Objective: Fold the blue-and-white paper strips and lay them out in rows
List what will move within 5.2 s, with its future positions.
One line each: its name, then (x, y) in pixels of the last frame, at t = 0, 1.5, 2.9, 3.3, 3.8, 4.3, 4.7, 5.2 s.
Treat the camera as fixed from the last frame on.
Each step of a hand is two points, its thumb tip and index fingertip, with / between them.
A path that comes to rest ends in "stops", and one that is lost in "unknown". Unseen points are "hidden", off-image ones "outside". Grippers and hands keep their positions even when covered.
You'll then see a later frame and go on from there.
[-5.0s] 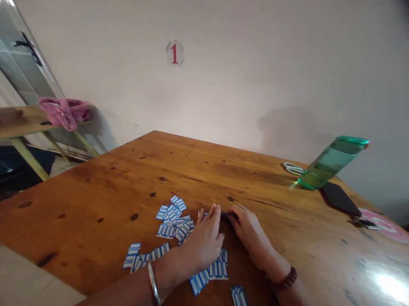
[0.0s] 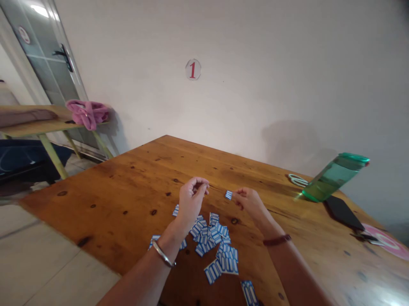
small stack of blue-and-white paper strips: hidden (180, 259) (188, 248) (212, 235) (237, 218) stops
left hand: (207, 184)/(209, 185) (170, 248)/(176, 242) (187, 250)/(189, 251) (215, 241)/(211, 231) (184, 240)/(182, 238) (184, 244)/(189, 238) (184, 245)/(190, 241) (183, 244)/(188, 245)
right hand: (231, 193)/(232, 197) (233, 215)/(232, 221) (228, 218)/(225, 224) (217, 241)/(216, 243) (234, 218)/(237, 224) stops

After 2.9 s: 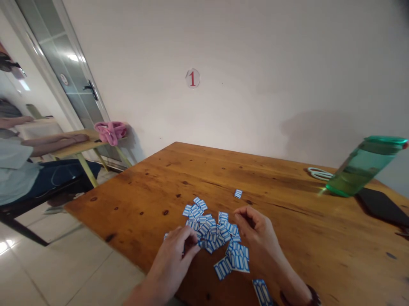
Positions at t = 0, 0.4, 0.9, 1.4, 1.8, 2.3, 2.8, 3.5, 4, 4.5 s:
small stack of blue-and-white paper strips: (197, 244) (217, 230) (241, 214) (240, 215) (240, 215) (240, 215) (245, 210) (242, 211) stops
left hand: (196, 246)/(198, 246) (221, 236)/(217, 227) (195, 237)/(193, 236) (195, 241)/(199, 236) (195, 242)/(200, 239) (193, 241)/(198, 243) (237, 208)/(236, 199) (242, 210)/(244, 209) (243, 212)/(246, 213) (246, 214)/(248, 216)
right hand: (234, 214)/(233, 221) (221, 235)/(222, 238) (238, 213)/(243, 220) (238, 213)/(244, 221) (236, 213)/(242, 220) (238, 213)/(243, 220) (243, 205)/(245, 213) (243, 208)/(247, 210) (242, 209)/(247, 214) (242, 211)/(245, 214)

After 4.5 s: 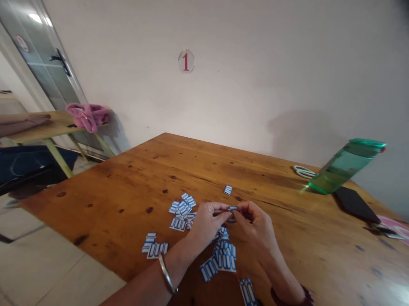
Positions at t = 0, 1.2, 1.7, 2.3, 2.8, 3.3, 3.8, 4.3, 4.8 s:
small stack of blue-and-white paper strips: (231, 211) (124, 218) (141, 230) (145, 230) (149, 232) (153, 232) (154, 233) stops
blue-and-white paper strip: (158, 250) (160, 252) (167, 256) stops
left hand: (237, 213)/(239, 215) (124, 220)/(123, 215) (141, 228)/(143, 229) (146, 229)/(148, 229) (150, 230)/(153, 231) (152, 231)/(157, 229) (154, 231)/(158, 230) stops
right hand: (233, 210)/(235, 213) outside/(127, 264) (195, 221)/(189, 217) (185, 228)/(179, 230) (200, 219)/(187, 223) (185, 212)/(186, 210) (195, 197)/(200, 204) (203, 199)/(203, 208) (196, 212)/(190, 205)

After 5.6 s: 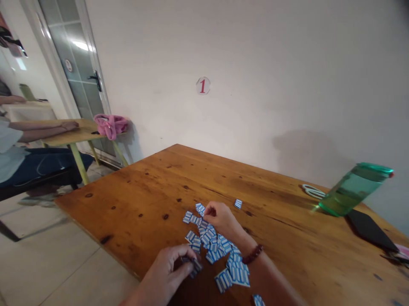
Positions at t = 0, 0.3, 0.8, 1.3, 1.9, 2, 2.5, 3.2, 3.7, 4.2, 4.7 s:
small stack of blue-and-white paper strips: (192, 264) (213, 221) (233, 211) (239, 220) (241, 220) (240, 220) (242, 221) (237, 217) (215, 187) (209, 188) (207, 191)
left hand: (195, 263)/(199, 267) (216, 217)/(213, 219) (236, 210)/(235, 211) (240, 217)/(239, 220) (243, 219)/(242, 221) (243, 219)/(242, 221) (241, 216)/(242, 223) (241, 215)/(239, 216) (218, 187)/(214, 187) (211, 188)/(208, 188) (209, 190)/(206, 191)
right hand: (207, 217)/(205, 217) (232, 212)/(234, 212) (248, 215)/(249, 218) (242, 216)/(245, 223) (245, 216)/(247, 223) (244, 216)/(246, 222) (244, 216)/(245, 223) (243, 216)/(241, 219) (238, 236)/(222, 235) (236, 244)/(217, 243) (222, 247)/(210, 249)

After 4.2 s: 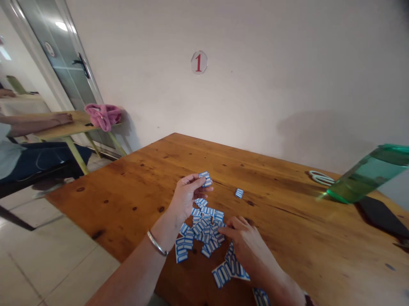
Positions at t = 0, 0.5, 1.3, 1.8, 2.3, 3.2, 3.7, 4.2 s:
small stack of blue-and-white paper strips: (205, 179) (203, 182) (206, 185) (210, 189) (214, 193) (227, 206) (232, 210) (233, 210)
left hand: (207, 179)/(205, 179) (205, 182)/(202, 182) (208, 184)/(205, 184) (214, 188)/(209, 189) (215, 192)/(214, 193) (229, 206)/(229, 207) (234, 209)/(231, 210) (238, 211)/(233, 212)
right hand: (235, 236)/(216, 235) (220, 240)/(208, 243) (218, 250)/(208, 250) (218, 250)/(209, 246) (219, 234)/(215, 234) (239, 209)/(243, 219) (237, 209)/(241, 215) (236, 208)/(240, 216)

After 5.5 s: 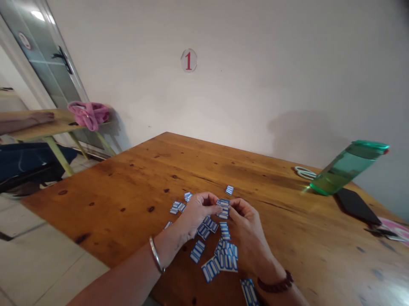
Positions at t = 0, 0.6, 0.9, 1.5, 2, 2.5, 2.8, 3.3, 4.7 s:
small stack of blue-and-white paper strips: (223, 208) (223, 208) (223, 210) (224, 207) (225, 207) (213, 199) (204, 191) (201, 188) (201, 188)
wide blue-and-white paper strip: (211, 269) (211, 269) (211, 269) (211, 269) (211, 269) (211, 269) (211, 269) (205, 260) (202, 255)
left hand: (226, 209)/(219, 205) (229, 211)/(220, 206) (227, 212)/(219, 208) (226, 208)/(219, 207) (227, 207)/(221, 205) (216, 198)/(211, 198) (207, 191)/(201, 189) (203, 188)/(196, 187) (203, 188)/(197, 187)
right hand: (226, 204)/(228, 209) (225, 208)/(228, 212) (225, 208)/(228, 214) (222, 206)/(225, 212) (225, 205)/(228, 210) (224, 209)/(223, 210) (234, 250)/(218, 248) (220, 274)/(211, 269) (229, 254)/(223, 250)

